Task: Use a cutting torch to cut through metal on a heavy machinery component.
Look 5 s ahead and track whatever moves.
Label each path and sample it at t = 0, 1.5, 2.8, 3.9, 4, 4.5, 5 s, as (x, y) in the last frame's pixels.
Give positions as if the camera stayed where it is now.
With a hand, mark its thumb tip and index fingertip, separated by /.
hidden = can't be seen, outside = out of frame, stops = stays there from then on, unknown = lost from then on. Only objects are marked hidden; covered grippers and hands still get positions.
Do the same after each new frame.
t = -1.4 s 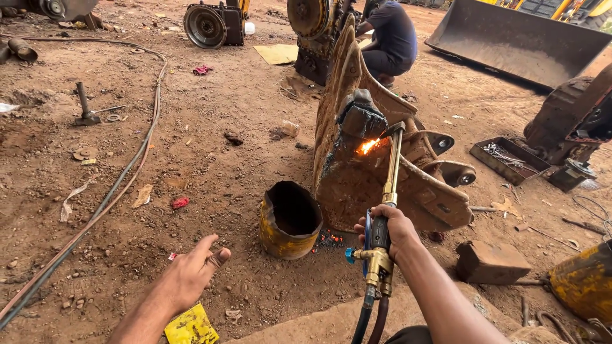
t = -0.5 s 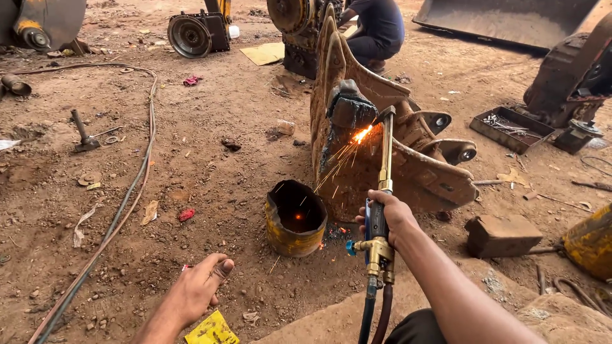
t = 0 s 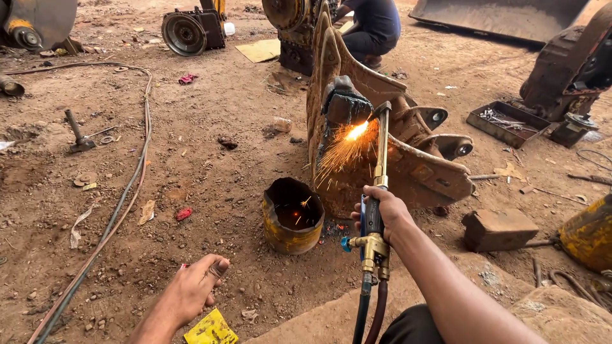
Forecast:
brass cutting torch with hoses: (378, 194) (379, 194) (299, 191) (301, 185) (302, 185) (308, 180) (312, 181)
left hand: (220, 265)/(224, 267) (217, 273)/(221, 272) (303, 215)/(303, 224) (299, 214)/(300, 215) (300, 215)/(303, 217) (306, 222)/(299, 206) (304, 226)/(312, 213)
right hand: (366, 189)/(368, 200) (369, 188)/(370, 199) (290, 209)/(299, 210) (293, 200)/(300, 203) (293, 199)/(300, 203) (305, 191)/(306, 195) (317, 186)/(315, 195)

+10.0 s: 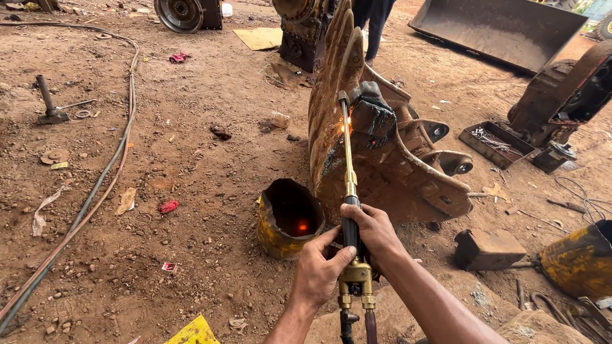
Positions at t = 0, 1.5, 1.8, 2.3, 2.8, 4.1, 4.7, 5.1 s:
brass cutting torch with hoses: (352, 199) (349, 199) (350, 198) (349, 199) (347, 200) (341, 207) stops
left hand: (352, 250)/(342, 228) (349, 251)/(343, 232) (349, 250)/(342, 229) (348, 249)/(339, 229) (346, 249)/(335, 228) (340, 254)/(344, 244) stops
right hand: (343, 207)/(344, 219) (342, 207)/(343, 218) (341, 206)/(343, 217) (341, 205)/(342, 216) (339, 206)/(341, 217) (331, 215)/(334, 225) stops

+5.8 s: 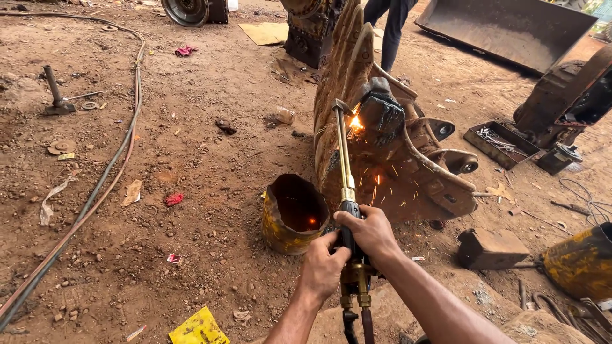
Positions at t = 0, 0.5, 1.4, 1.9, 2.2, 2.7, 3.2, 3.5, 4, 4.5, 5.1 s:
left hand: (346, 251)/(352, 247) (345, 249)/(351, 246) (345, 243)/(352, 236) (352, 245)/(352, 228) (356, 244)/(355, 229) (354, 245)/(355, 231) (353, 246)/(355, 233) (353, 247)/(353, 232) (352, 247)/(355, 236) (350, 251)/(351, 243) (355, 258)/(350, 248)
right hand: (337, 214)/(343, 222) (336, 214)/(342, 223) (336, 208)/(342, 218) (346, 205)/(348, 214) (350, 204)/(350, 212) (347, 206)/(349, 215) (346, 206)/(348, 215) (346, 207)/(348, 216) (345, 206)/(347, 215) (342, 213)/(343, 221) (338, 219)/(344, 228)

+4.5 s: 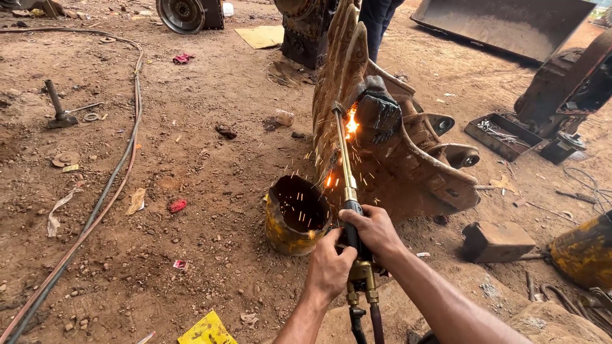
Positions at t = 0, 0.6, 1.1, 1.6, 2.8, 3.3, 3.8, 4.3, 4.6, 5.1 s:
right hand: (343, 212)/(344, 220) (339, 218)/(345, 227) (338, 222)/(350, 229) (338, 226)/(353, 230) (337, 226)/(352, 230) (337, 226)/(353, 229) (337, 227)/(352, 229) stops

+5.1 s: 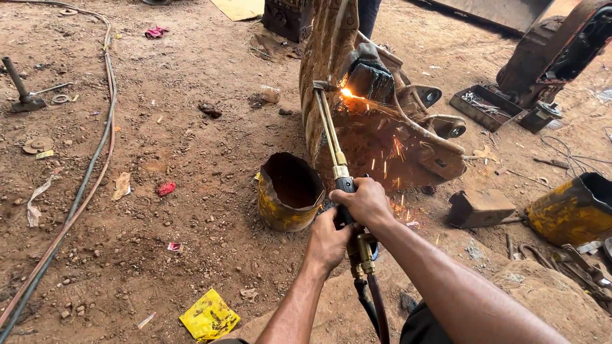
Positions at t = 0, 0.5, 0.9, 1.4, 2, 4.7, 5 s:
brass cutting torch with hoses: (343, 181) (343, 180) (341, 179) (345, 179) (346, 180) (366, 177) (366, 173)
right hand: (333, 195)/(346, 200) (332, 195)/(347, 198) (331, 195)/(343, 199) (334, 195)/(348, 198) (336, 195)/(350, 200) (356, 192)/(365, 193) (357, 187)/(369, 185)

